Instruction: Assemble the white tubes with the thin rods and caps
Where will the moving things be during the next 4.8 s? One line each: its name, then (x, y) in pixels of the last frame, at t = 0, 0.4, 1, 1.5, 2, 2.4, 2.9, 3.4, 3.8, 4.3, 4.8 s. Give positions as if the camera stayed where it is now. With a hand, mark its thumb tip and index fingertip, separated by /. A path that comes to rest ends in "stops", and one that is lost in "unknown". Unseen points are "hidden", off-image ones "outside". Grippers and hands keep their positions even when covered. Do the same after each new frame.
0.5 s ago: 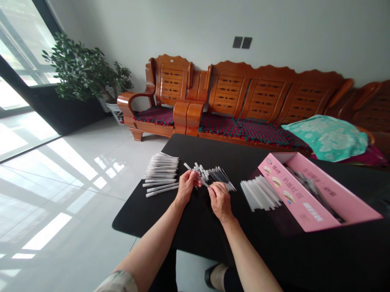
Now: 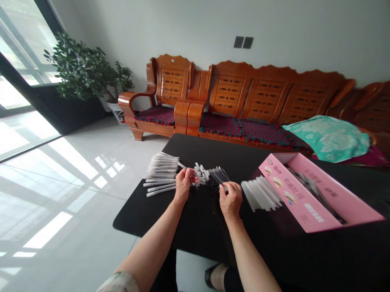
white translucent tube: (189, 171) (190, 172) (199, 178) (202, 179) (195, 185) (204, 205) (200, 187) (206, 187) (204, 181) stops
left hand: (190, 169)/(194, 172) (193, 169)/(196, 172) (197, 173)/(200, 170) (197, 172)/(201, 172) (188, 168)/(191, 172) (212, 185)/(209, 186) (196, 171)/(196, 172) (199, 174)/(201, 173) (200, 174)/(205, 173) (205, 177)/(209, 179) (203, 176)/(206, 179)
right hand: (221, 185)/(221, 185) (212, 186)/(212, 183) (212, 187)/(211, 183) (212, 187)/(211, 185) (217, 186)/(215, 182) (211, 188)/(210, 186) (226, 184)/(223, 185) (225, 181)/(224, 181) (209, 188)/(207, 183) (211, 186)/(205, 190) (209, 187)/(205, 190)

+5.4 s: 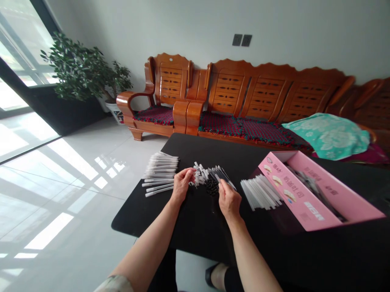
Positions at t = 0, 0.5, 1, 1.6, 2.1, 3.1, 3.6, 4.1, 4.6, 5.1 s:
white translucent tube: (221, 183) (249, 189) (250, 191) hidden hidden hidden hidden hidden hidden hidden
white translucent tube: (161, 191) (161, 191) (161, 191) (162, 190) (170, 192) (200, 174) stops
left hand: (191, 169)/(195, 170) (195, 174)/(194, 174) (195, 176)/(196, 174) (175, 183)/(177, 185) (184, 188)/(186, 189) (200, 173)/(203, 175) stops
right hand: (221, 185)/(218, 179) (249, 188)/(247, 185) (249, 186)/(245, 188) (234, 183)/(234, 184) (232, 183)/(230, 184) (215, 187)/(212, 186) (213, 188)/(209, 188) stops

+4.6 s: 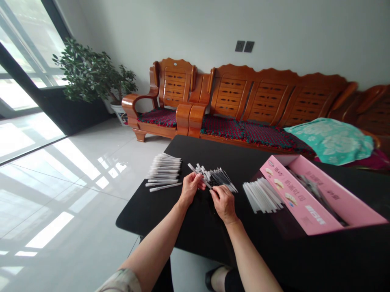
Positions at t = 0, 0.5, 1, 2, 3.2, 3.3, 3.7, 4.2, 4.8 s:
white translucent tube: (200, 176) (200, 176) (200, 176) (200, 176) (191, 173) (192, 173) (199, 176) (190, 171) (203, 182)
left hand: (202, 173)/(203, 178) (202, 174)/(203, 178) (202, 173)/(203, 178) (202, 173)/(203, 178) (195, 171)/(197, 175) (196, 171)/(197, 175) (200, 172)/(201, 177) (194, 171)/(197, 173) (200, 175)/(203, 176)
right hand: (213, 190)/(211, 191) (212, 189)/(212, 192) (212, 190)/(212, 189) (211, 190)/(212, 190) (216, 188)/(216, 190) (215, 188)/(215, 188) (214, 189)/(211, 190) (232, 187)/(231, 188) (211, 191)/(208, 195)

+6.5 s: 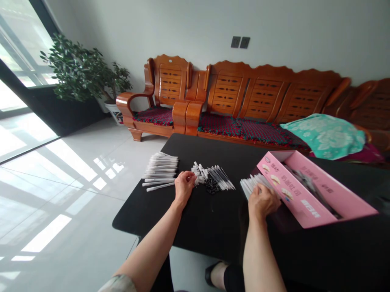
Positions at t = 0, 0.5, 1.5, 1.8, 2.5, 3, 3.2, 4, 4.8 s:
white translucent tube: (162, 187) (162, 187) (178, 189) (198, 181) (195, 176) stops
left hand: (197, 176)/(196, 177) (196, 179)/(195, 174) (182, 188)/(184, 189) (201, 181)/(204, 182) (197, 172)/(199, 175) stops
right hand: (257, 186)/(257, 185) (254, 187)/(252, 185) (232, 183)/(230, 181) (215, 186)/(211, 184) (211, 188)/(207, 187) stops

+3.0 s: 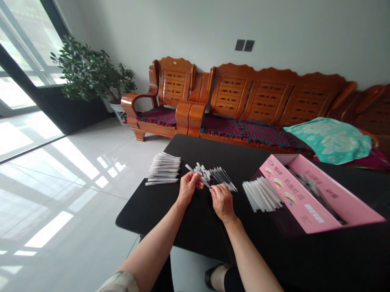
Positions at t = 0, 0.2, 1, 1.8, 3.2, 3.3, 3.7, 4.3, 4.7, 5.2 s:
white translucent tube: (198, 176) (198, 176) (198, 176) (198, 176) (190, 173) (190, 173) (190, 173) (180, 171) (191, 172) (204, 182)
left hand: (199, 173)/(200, 177) (199, 173)/(200, 177) (199, 173)/(200, 177) (199, 173)/(200, 177) (193, 171)/(194, 174) (193, 170)/(194, 174) (194, 171)/(195, 175) (182, 168)/(184, 170) (195, 171)/(197, 172) (209, 182)/(210, 183)
right hand: (212, 189)/(210, 191) (212, 189)/(210, 189) (211, 189)/(211, 189) (212, 189)/(211, 190) (217, 187)/(216, 187) (224, 185)/(224, 186) (222, 186)/(222, 186) (225, 186)/(223, 186) (233, 187)/(232, 188) (214, 188)/(211, 187)

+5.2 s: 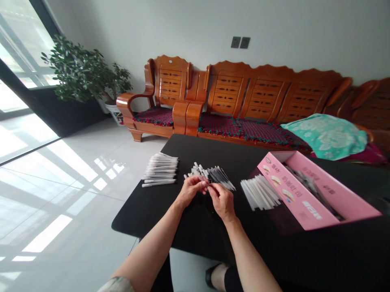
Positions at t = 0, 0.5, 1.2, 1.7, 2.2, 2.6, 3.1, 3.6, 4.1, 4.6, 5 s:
white translucent tube: (201, 182) (205, 186) (204, 184) (204, 185) (230, 183) (255, 191) (253, 189) hidden hidden hidden hidden
left hand: (207, 182)/(208, 182) (203, 179)/(207, 180) (201, 177)/(204, 179) (200, 177)/(203, 178) (199, 176)/(197, 173) (198, 180)/(198, 180) (198, 184)/(198, 179) (191, 181)/(192, 179) (168, 183)/(170, 179) (169, 184)/(171, 181) (171, 182)/(173, 181)
right hand: (212, 188)/(209, 187) (210, 189)/(205, 195) (209, 189)/(204, 194) (209, 190)/(202, 194) (232, 183)/(230, 180) (258, 189)/(258, 186) (252, 187)/(251, 185) (245, 186)/(245, 185) (242, 185)/(240, 181) stops

